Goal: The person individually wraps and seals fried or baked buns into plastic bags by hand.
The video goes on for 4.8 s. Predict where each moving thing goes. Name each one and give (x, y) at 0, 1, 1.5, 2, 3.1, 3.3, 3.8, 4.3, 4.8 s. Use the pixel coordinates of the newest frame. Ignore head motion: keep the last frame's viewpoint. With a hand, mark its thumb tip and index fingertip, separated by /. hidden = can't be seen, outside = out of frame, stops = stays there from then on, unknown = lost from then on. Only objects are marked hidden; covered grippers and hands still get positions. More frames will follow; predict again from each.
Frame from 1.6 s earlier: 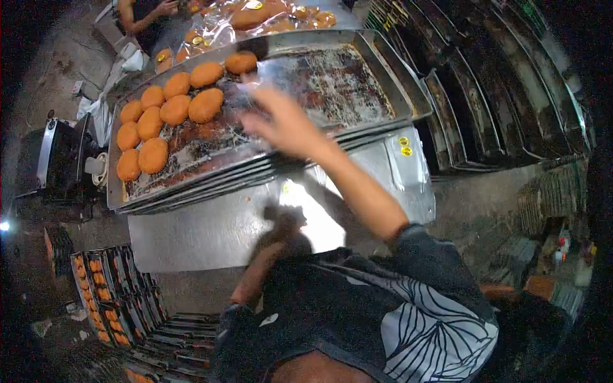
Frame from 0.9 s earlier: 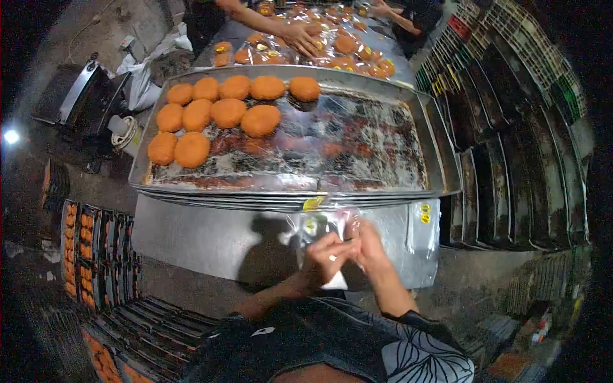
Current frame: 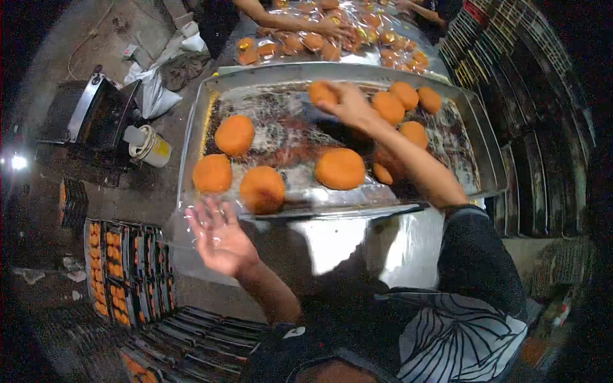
round golden bun: (323, 94) (454, 63) hidden hidden hidden hidden hidden hidden hidden
round golden bun: (340, 169) (340, 169) (340, 169) (353, 162) (416, 75) hidden hidden hidden hidden
clear plastic bag with yellow sticker: (203, 230) (452, 64) hidden hidden hidden hidden hidden hidden hidden
clear plastic bag with yellow sticker: hidden (375, 237) (412, 249) (318, 228) (493, 124) hidden hidden hidden hidden
clear plastic bag with yellow sticker: hidden hidden hidden hidden (388, 249) (396, 248) (407, 252) (417, 260) (401, 248)
left hand: (200, 230)/(192, 207) (376, 255)/(374, 250) (424, 267)/(423, 262) (307, 227)/(308, 210) (390, 274)/(390, 268) (383, 267)/(387, 262) (410, 268)/(407, 261) (418, 271)/(417, 268) (390, 243)/(397, 235)
right hand: (319, 116)/(320, 86) (426, 240)/(426, 224) (426, 266)/(423, 256) (370, 210)/(388, 180) (471, 171)/(481, 146) (406, 267)/(402, 259) (417, 276)/(421, 274) (430, 276)/(429, 268) (426, 248)/(411, 224)

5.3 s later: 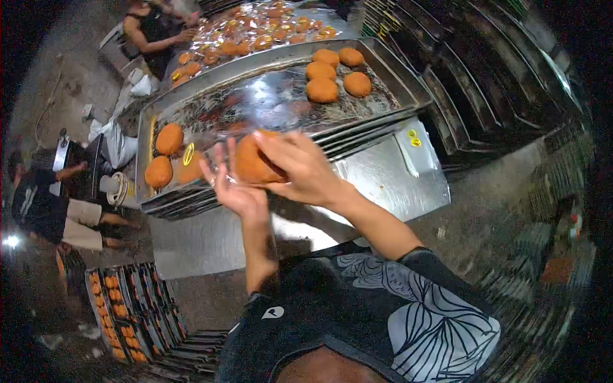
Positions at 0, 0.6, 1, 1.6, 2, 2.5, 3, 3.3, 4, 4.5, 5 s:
round golden bun: (259, 158) (332, 82) hidden hidden hidden hidden hidden hidden hidden hidden hidden
round golden bun: (322, 91) (322, 91) (322, 91) (322, 91) (310, 89) (275, 137) (304, 14) hidden hidden hidden hidden
round golden bun: (351, 57) (351, 57) (351, 57) (351, 57) (351, 57) (351, 57) (351, 57) (351, 57) (351, 57) (321, 78) (287, 163)
clear plastic bag with yellow sticker: (225, 161) (328, 78) hidden hidden hidden hidden hidden hidden hidden hidden hidden
clear plastic bag with yellow sticker: hidden (323, 192) (336, 189) (316, 112) (216, 141) (274, 125) (304, 15) hidden hidden hidden hidden
clear plastic bag with yellow sticker: hidden hidden hidden hidden hidden hidden (324, 188) (325, 185) (335, 121) (223, 163) (259, 139)
left hand: (214, 167)/(202, 157) (339, 212)/(335, 202) (343, 200)/(344, 196) (325, 153)/(319, 143) (205, 143)/(209, 133) (260, 142)/(250, 132) (334, 213)/(332, 198) (330, 196)/(329, 194) (325, 113)/(322, 107) (217, 166)/(207, 153) (259, 142)/(242, 132)
right hand: (278, 183)/(269, 135) (328, 60)/(325, 55) (346, 209)/(344, 204) (355, 113)/(333, 111) (311, 104)/(305, 80) (285, 153)/(289, 106) (285, 66)/(296, 43) (334, 213)/(335, 211) (358, 117)/(338, 115) (320, 83)/(317, 68) (291, 169)/(309, 120)

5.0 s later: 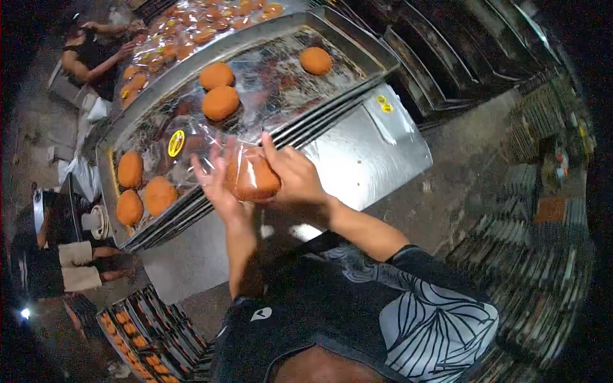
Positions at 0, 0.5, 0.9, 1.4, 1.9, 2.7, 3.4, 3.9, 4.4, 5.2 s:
round golden bun: (253, 173) (273, 102) hidden hidden hidden hidden hidden hidden hidden hidden
round golden bun: (220, 102) (220, 102) (220, 102) (220, 102) (211, 102) (243, 113) hidden hidden hidden hidden
round golden bun: (315, 61) (315, 61) (315, 61) (315, 61) (315, 61) (315, 61) (315, 61) (315, 61) (315, 61) (237, 180)
clear plastic bag with yellow sticker: (216, 158) (275, 92) hidden hidden hidden hidden hidden hidden hidden hidden
clear plastic bag with yellow sticker: hidden (301, 180) (302, 176) (302, 155) (140, 201) (241, 111) hidden hidden hidden hidden
clear plastic bag with yellow sticker: hidden hidden hidden hidden hidden hidden (328, 151) (271, 124) (208, 180) (212, 180)
left hand: (217, 161)/(197, 151) (314, 192)/(311, 183) (313, 197)/(313, 188) (323, 176)/(321, 169) (131, 210)/(130, 196) (297, 183)/(295, 174) (329, 187)/(330, 185) (281, 131)/(283, 120) (216, 184)/(216, 165) (218, 198)/(217, 169)
right hand: (259, 183)/(266, 127) (263, 93)/(267, 70) (322, 204)/(315, 196) (312, 156)/(299, 152) (201, 115)/(210, 96) (261, 106)/(262, 100) (337, 190)/(334, 184) (306, 117)/(287, 117) (252, 161)/(239, 161) (256, 205)/(256, 135)

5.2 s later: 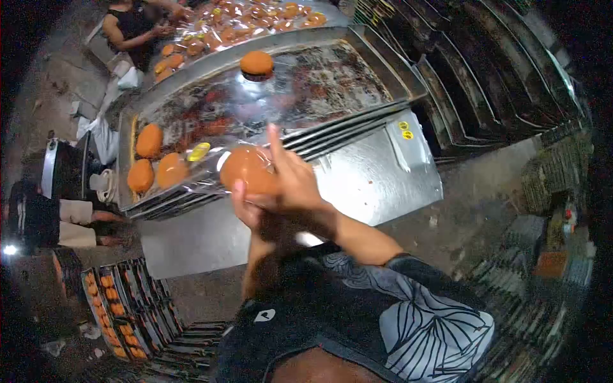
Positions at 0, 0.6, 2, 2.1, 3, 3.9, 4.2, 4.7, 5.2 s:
round golden bun: (249, 170) outside hidden hidden hidden hidden hidden hidden hidden
round golden bun: (256, 63) (256, 63) (223, 67) (191, 121) (244, 133) hidden hidden hidden hidden
round golden bun: (141, 176) (141, 176) (141, 176) (141, 176) (141, 176) (141, 176) (141, 176) (141, 176) (130, 170)
clear plastic bag with yellow sticker: (225, 165) outside hidden hidden hidden hidden hidden hidden hidden
clear plastic bag with yellow sticker: hidden (306, 184) (127, 169) (146, 155) (223, 116) hidden hidden hidden hidden
clear plastic bag with yellow sticker: hidden hidden hidden hidden hidden (313, 185) (306, 185) (214, 155) (113, 244)
left hand: (227, 183)/(232, 155) (310, 200)/(310, 196) (124, 171)/(128, 156) (138, 162)/(140, 149) (239, 143)/(262, 130) (328, 204)/(326, 198) (323, 217)/(325, 209) (234, 198)/(224, 186) (108, 253)/(105, 234)
right hand: (261, 196)/(275, 131) (301, 149)/(296, 136) (214, 79)/(222, 61) (193, 125)/(189, 87) (251, 153)/(285, 98) (326, 210)/(326, 206) (326, 213)/(332, 218) (231, 149)/(211, 152) (136, 186)/(124, 166)

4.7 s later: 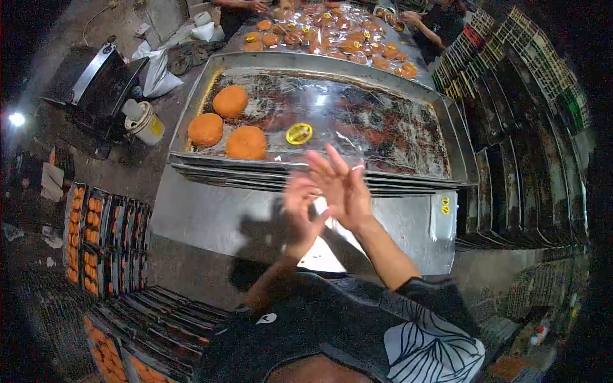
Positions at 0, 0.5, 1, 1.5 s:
round golden bun: (205, 130) (210, 119) (310, 158) (397, 52)
clear plastic bag with yellow sticker: (318, 158) (147, 184) (305, 159) (395, 51)
left hand: (324, 208)/(319, 191) (141, 191)/(146, 169) (312, 172)/(330, 167) (353, 241)/(355, 234)
right hand: (352, 166)/(322, 155) (212, 139)/(210, 112) (330, 190)/(365, 159) (366, 209)/(365, 205)

